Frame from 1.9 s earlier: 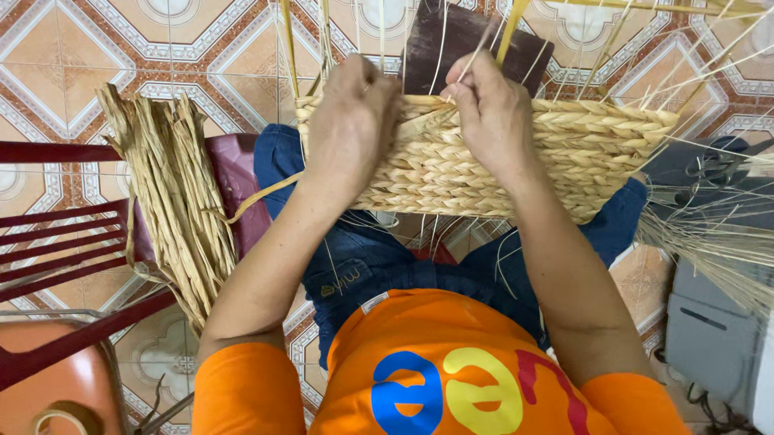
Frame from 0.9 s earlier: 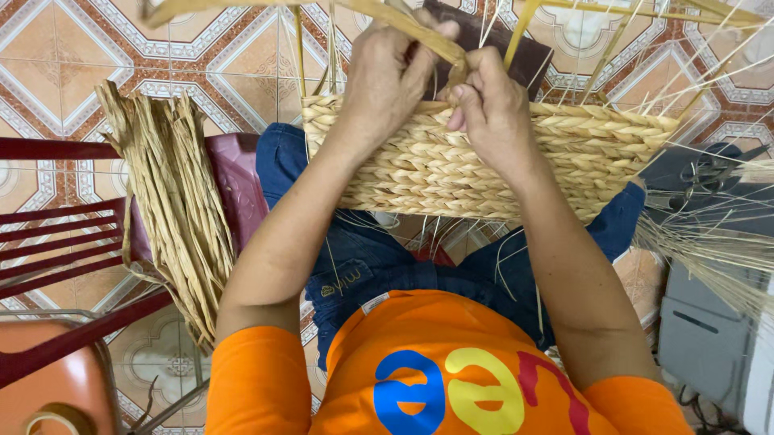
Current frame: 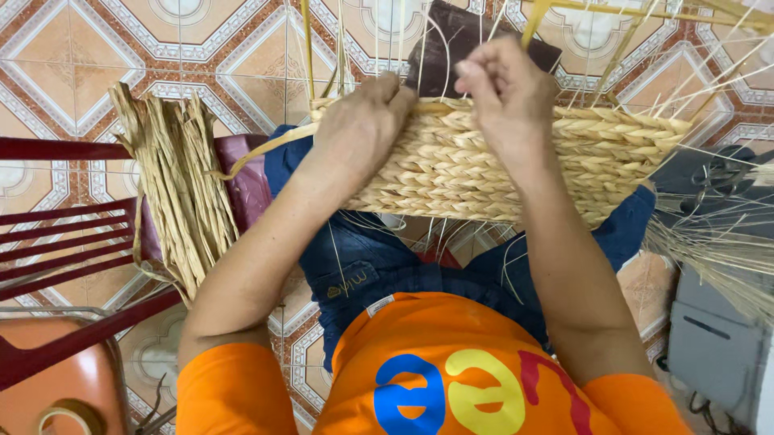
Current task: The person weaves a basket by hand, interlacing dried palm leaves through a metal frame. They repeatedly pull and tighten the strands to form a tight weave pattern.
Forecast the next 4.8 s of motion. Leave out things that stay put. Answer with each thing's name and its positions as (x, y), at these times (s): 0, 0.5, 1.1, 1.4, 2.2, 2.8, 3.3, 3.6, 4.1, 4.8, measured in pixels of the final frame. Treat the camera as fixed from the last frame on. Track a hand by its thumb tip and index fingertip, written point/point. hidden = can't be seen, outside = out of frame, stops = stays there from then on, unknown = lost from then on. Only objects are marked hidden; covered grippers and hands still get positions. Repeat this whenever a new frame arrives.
woven basket on metal frame: (493, 155) (477, 153) (499, 157) (506, 154) (496, 143) stops
dried palm leaf strand: (276, 143) (266, 168) (285, 181) (289, 175) (346, 148) stops
long dried palm leaf strand: hidden hidden hidden hidden hidden hidden hidden hidden outside (252, 200)
left hand: (401, 124)/(408, 101) (402, 77)/(397, 73) (390, 99)/(376, 88) (381, 100)/(369, 93) (210, 171)/(203, 179) (178, 164)/(168, 160) (182, 158)/(171, 166) (146, 154)/(148, 156) (7, 141)/(28, 116) (405, 216)/(412, 170)
right hand: (468, 69)/(468, 71) (421, 82)/(425, 83) (422, 94)/(416, 86) (428, 77)/(431, 71) (504, 167)/(498, 157) (497, 172)/(490, 163) (495, 174)/(487, 165) (495, 174)/(486, 165) (490, 175)/(481, 164) (429, 192)/(431, 186)

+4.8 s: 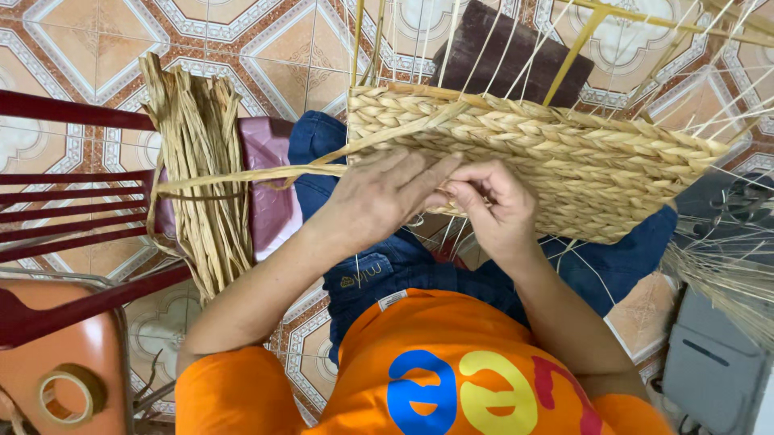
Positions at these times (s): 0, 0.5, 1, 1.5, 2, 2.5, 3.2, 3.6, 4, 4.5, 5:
dried palm leaf strand: (373, 139) (373, 139) (373, 139) (270, 180) (313, 97) (358, 8) (381, 162) (325, 168) (261, 161) (315, 66) (357, 178)
long dried palm leaf strand: (284, 173) (284, 133) (287, 122) (261, 198) (425, 104) (246, 208) (217, 120) (280, 77) (268, 83) (256, 135) (245, 180)
left hand: (435, 204)/(450, 158) (440, 116)/(441, 97) (462, 109)/(463, 81) (454, 115)/(461, 84) (413, 110)/(418, 89) (452, 67)/(453, 72) (381, 85)/(383, 65) (412, 99)/(413, 82) (409, 81)/(397, 76) (395, 17)/(427, 36) (404, 84)/(396, 68)
right hand: (457, 185)/(460, 179) (477, 92)/(483, 66) (488, 115)/(490, 118) (475, 70)/(478, 72) (460, 95)/(461, 76) (464, 75)/(468, 72) (446, 81)/(447, 79) (459, 70)/(460, 64) (431, 73)/(436, 70) (455, 69)/(453, 60) (425, 89)/(419, 87)

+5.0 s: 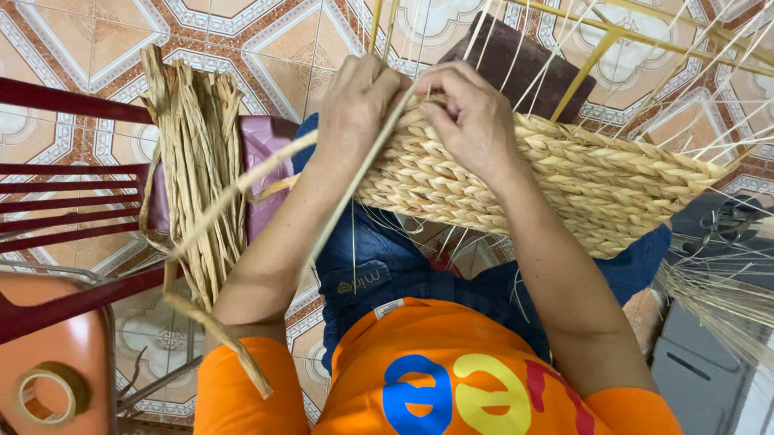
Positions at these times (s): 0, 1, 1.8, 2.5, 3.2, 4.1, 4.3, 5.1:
woven basket on metal frame: (527, 167) (525, 167) (525, 165) (525, 166) (520, 163) (522, 160) (530, 165) (507, 167)
dried palm leaf strand: (357, 181) (268, 137) (342, 129) (388, 116) (319, 32) (365, 112) (359, 122) (310, 33)
long dried palm leaf strand: (248, 181) (233, 135) (238, 139) (232, 160) (244, 91) (228, 79) (223, 87) (189, 104)
left hand: (413, 93)/(406, 77) (390, 96)/(385, 94) (407, 55)/(409, 75) (372, 110)/(351, 89) (372, 86)/(366, 79) (358, 96)/(344, 65) (351, 98)/(340, 78) (352, 79)/(326, 73)
right hand: (432, 98)/(427, 96) (414, 87)/(417, 87) (439, 71)/(436, 64) (417, 78)/(424, 79) (396, 76)/(404, 73) (382, 80)/(383, 77) (393, 67)/(399, 65) (394, 76)/(399, 69)

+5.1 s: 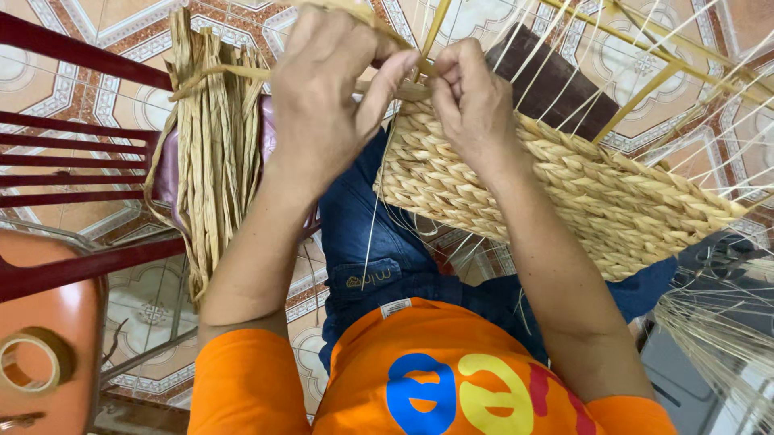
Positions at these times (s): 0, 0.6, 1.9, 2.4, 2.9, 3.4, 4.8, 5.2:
dried palm leaf strand: (363, 17) (453, 31) (329, 138) (579, 23) (595, 49) (577, 21) (585, 136) (484, 163)
long dried palm leaf strand: (242, 71) (271, 118) (235, 163) (336, 52) (291, 34) hidden (443, 28) (465, 40)
left hand: (411, 70)/(386, 59) (410, 62)/(404, 59) (342, 98)/(344, 80) (401, 104)/(391, 93) (405, 72)/(398, 69) (416, 63)/(426, 62) (429, 88)/(429, 74) (426, 84)/(428, 75)
right hand: (438, 73)/(445, 66) (451, 61)/(463, 47) (399, 83)/(402, 68) (451, 65)/(447, 64) (455, 67)/(451, 67) (471, 79)/(467, 36) (443, 53)/(452, 24) (460, 81)/(452, 61)

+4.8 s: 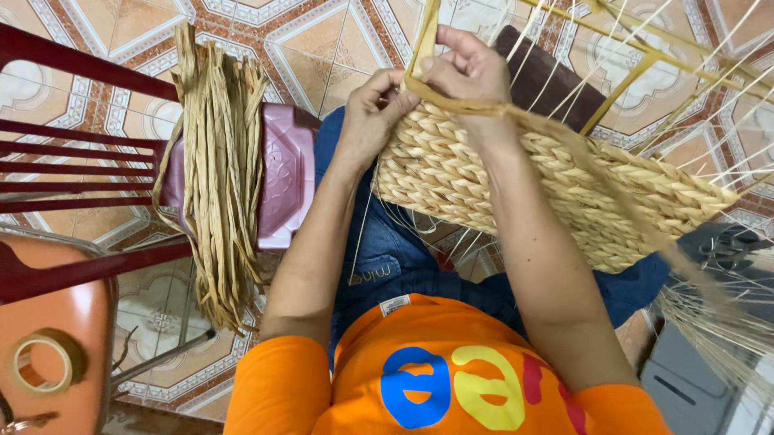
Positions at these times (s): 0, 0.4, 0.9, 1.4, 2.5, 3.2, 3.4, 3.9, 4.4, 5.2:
dried palm leaf strand: (568, 139) (473, 169) (503, 196) (545, 208) (555, 93) (581, 185) (582, 183) (554, 193) (528, 203) (506, 196)
long dried palm leaf strand: (426, 42) (446, 53) (549, 155) (601, 226) (362, 224) (369, 221) (372, 218) (608, 82) (597, 153) (510, 129)
left hand: (416, 100)/(416, 86) (413, 96)/(414, 87) (408, 101)/(425, 80) (417, 100)/(425, 85) (426, 78)/(422, 70) (436, 72)/(435, 75) (431, 71)/(431, 71) (443, 89)/(434, 86) (451, 88)/(444, 86) (459, 88)/(448, 62)
right hand: (427, 66)/(434, 39) (443, 91)/(434, 73) (601, 176)/(582, 176) (461, 119)/(470, 107) (461, 114)/(464, 85) (464, 152)/(451, 128) (413, 164)/(395, 157) (480, 97)/(468, 74) (507, 124)/(501, 104) (499, 184)/(502, 159)

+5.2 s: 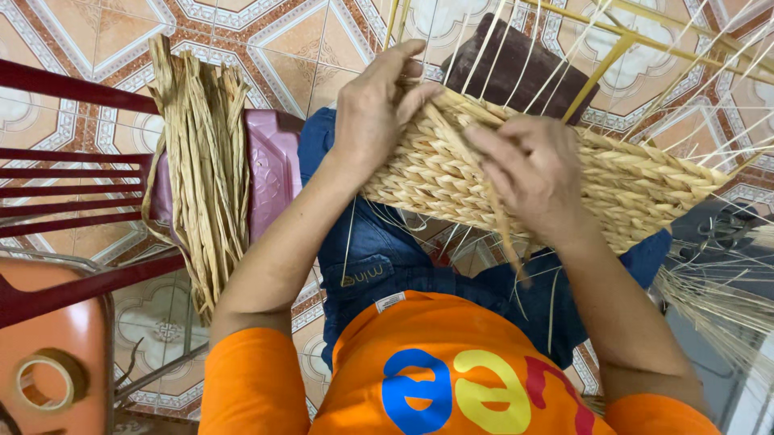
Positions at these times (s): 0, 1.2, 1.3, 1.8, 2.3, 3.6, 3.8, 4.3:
dried palm leaf strand: (486, 184) (483, 112) (477, 109) (538, 134) (466, 110) (504, 166) (500, 166) (495, 152)
long dried palm leaf strand: (484, 115) (482, 167) (479, 164) (459, 137) (586, 46) (548, 116) (597, 115) (503, 43)
left hand: (429, 77)/(415, 51) (452, 84)/(455, 78) (450, 80)/(450, 84) (447, 78)/(445, 62) (456, 87)/(445, 76) (465, 73)/(470, 73) (464, 69)/(458, 42) (462, 86)/(462, 69)
right hand: (480, 171)/(479, 146) (490, 130)/(513, 117) (489, 127)/(512, 126) (470, 163)/(481, 154) (486, 105)/(484, 85) (557, 165)/(584, 136) (608, 176)/(699, 128) (515, 199)/(526, 176)

